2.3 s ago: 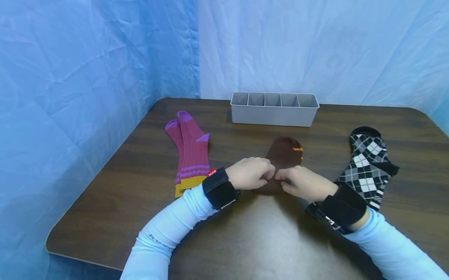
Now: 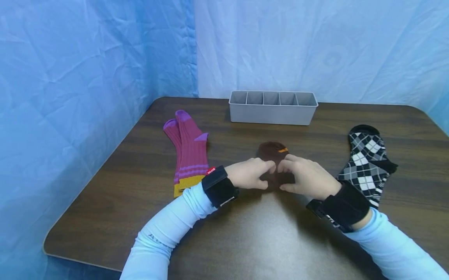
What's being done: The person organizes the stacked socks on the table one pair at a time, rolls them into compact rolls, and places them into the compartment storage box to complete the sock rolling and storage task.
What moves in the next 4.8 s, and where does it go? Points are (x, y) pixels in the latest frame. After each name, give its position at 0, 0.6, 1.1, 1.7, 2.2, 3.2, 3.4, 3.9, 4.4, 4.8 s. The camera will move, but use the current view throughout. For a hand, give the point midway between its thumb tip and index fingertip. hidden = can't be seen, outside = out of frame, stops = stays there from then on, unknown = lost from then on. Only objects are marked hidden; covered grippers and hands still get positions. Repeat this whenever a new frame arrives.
brown sock with orange marks: (274, 163) (274, 166) (274, 164) (271, 170) (272, 173) (270, 186) (269, 188) (271, 183) (271, 178) (271, 177)
right hand: (277, 181) (277, 181) (277, 178) (276, 183) (275, 178) (273, 188) (271, 188) (271, 182) stops

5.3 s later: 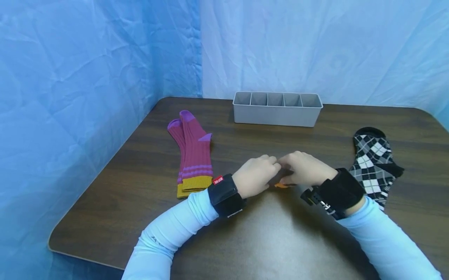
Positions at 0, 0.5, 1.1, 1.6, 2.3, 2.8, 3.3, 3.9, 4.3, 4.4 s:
brown sock with orange marks: (280, 177) (276, 172) (275, 172) (274, 171) (269, 167) (268, 165) (265, 163) (266, 163) (260, 161) (258, 163)
left hand: (271, 178) (270, 172) (267, 174) (264, 173) (264, 170) (264, 167) (264, 167) (263, 166) (257, 159) (251, 144)
right hand: (274, 177) (272, 174) (272, 174) (271, 173) (269, 170) (268, 170) (267, 169) (266, 170) stops

